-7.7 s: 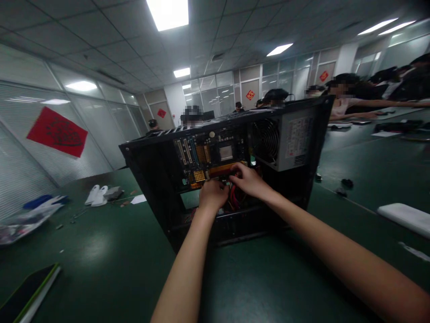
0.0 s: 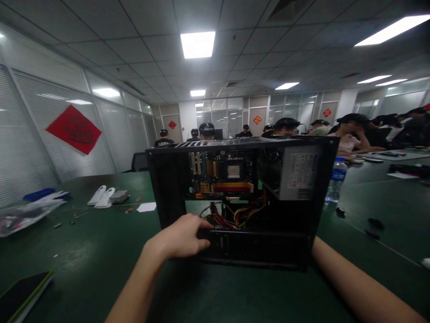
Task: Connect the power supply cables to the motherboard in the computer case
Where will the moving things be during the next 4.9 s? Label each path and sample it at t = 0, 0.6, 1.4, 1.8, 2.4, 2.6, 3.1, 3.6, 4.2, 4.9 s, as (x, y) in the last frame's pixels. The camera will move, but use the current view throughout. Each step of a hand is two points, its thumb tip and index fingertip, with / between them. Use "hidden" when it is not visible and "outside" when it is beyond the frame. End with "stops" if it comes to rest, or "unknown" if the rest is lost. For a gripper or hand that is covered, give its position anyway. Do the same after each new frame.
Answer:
multicolored power cable bundle with black connector: (219, 218) (230, 220) (269, 193) (264, 193) (264, 193) (262, 193) (258, 196) (254, 204) (253, 204) (244, 217)
left hand: (207, 244)/(212, 230) (222, 216)/(223, 214) (253, 218)/(249, 186) (253, 198)/(248, 193) (251, 198)/(249, 169) (250, 198)/(249, 166) (245, 207)/(253, 180) (245, 213)/(251, 187) (244, 206)/(249, 183) (235, 211)/(236, 222)

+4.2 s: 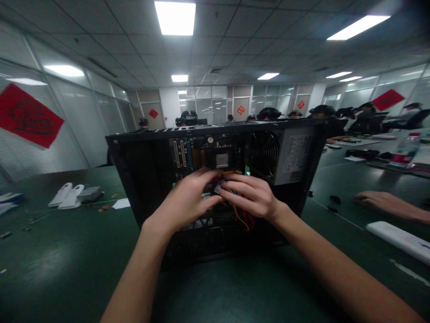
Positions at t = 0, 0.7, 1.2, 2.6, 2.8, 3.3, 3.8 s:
multicolored power cable bundle with black connector: (230, 193) (224, 206) (223, 204) (222, 204) (222, 203) stops
left hand: (221, 196)/(226, 172) (215, 201)/(216, 211) (216, 200)/(217, 209) (216, 200)/(216, 205) (216, 199)/(216, 204) (215, 192)/(214, 197) (216, 189)/(214, 196)
right hand: (229, 199)/(221, 196) (226, 194)/(221, 193) (226, 191)/(221, 189) (228, 191)/(225, 190) (228, 190)/(227, 191) (231, 192)/(227, 189) (232, 188)/(228, 187)

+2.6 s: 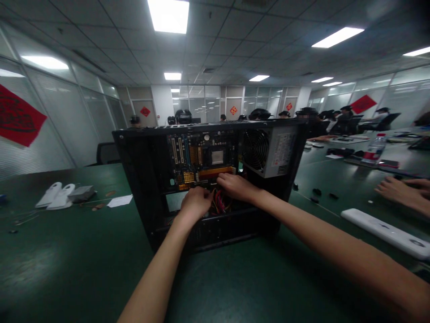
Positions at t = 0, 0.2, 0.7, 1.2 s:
left hand: (212, 194)/(212, 200) (212, 193)/(212, 199) (211, 187)/(210, 192) (212, 185)/(210, 191)

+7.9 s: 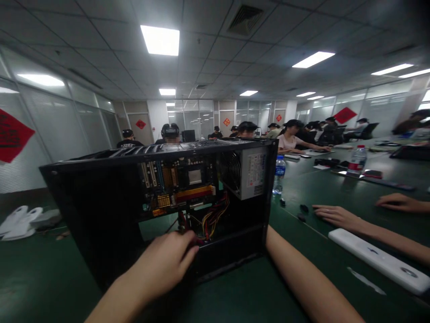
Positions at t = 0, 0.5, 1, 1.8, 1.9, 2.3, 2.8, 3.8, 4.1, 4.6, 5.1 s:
multicolored power cable bundle with black connector: (193, 233) (195, 232) (177, 229) (193, 220) (193, 220) (191, 225) (187, 221) (191, 216) (192, 219) (194, 213) (199, 221)
left hand: (193, 243)/(194, 244) (178, 230)/(191, 229) (172, 232)/(175, 226) (180, 225)/(189, 191) (180, 223)/(189, 190) (183, 232)/(189, 196) (181, 238)/(187, 207) (183, 226)/(190, 196) (184, 227)/(190, 198) (180, 223)/(185, 194) (188, 210)/(187, 190)

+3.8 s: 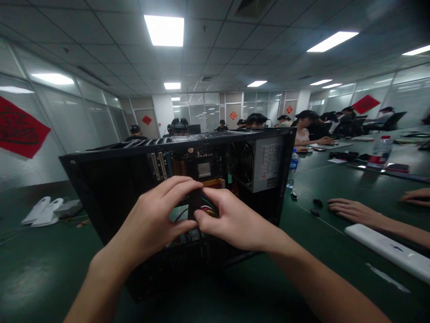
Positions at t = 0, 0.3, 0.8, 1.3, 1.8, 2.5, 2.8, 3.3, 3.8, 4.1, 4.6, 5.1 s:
multicolored power cable bundle with black connector: (202, 205) (204, 208) (205, 203) (210, 211) (210, 214) (206, 215) stops
left hand: (194, 215)/(201, 186) (195, 216)/(201, 187) (191, 212)/(196, 185) (198, 201)/(197, 181) (198, 211)/(201, 213) (201, 210)/(202, 221) (201, 212)/(202, 220) (201, 212)/(202, 220) (201, 213)/(201, 221) (201, 213)/(202, 220) (199, 212)/(200, 219) (198, 211)/(199, 217)
right hand: (195, 217)/(195, 216) (195, 221)/(194, 216) (205, 211)/(190, 213) (204, 203)/(194, 199) (213, 203)/(209, 203) (209, 205)/(205, 202) (210, 205)/(205, 202) (209, 205)/(206, 201) (209, 205)/(206, 201) (209, 205)/(205, 201) (209, 204)/(207, 201) (212, 202)/(208, 200)

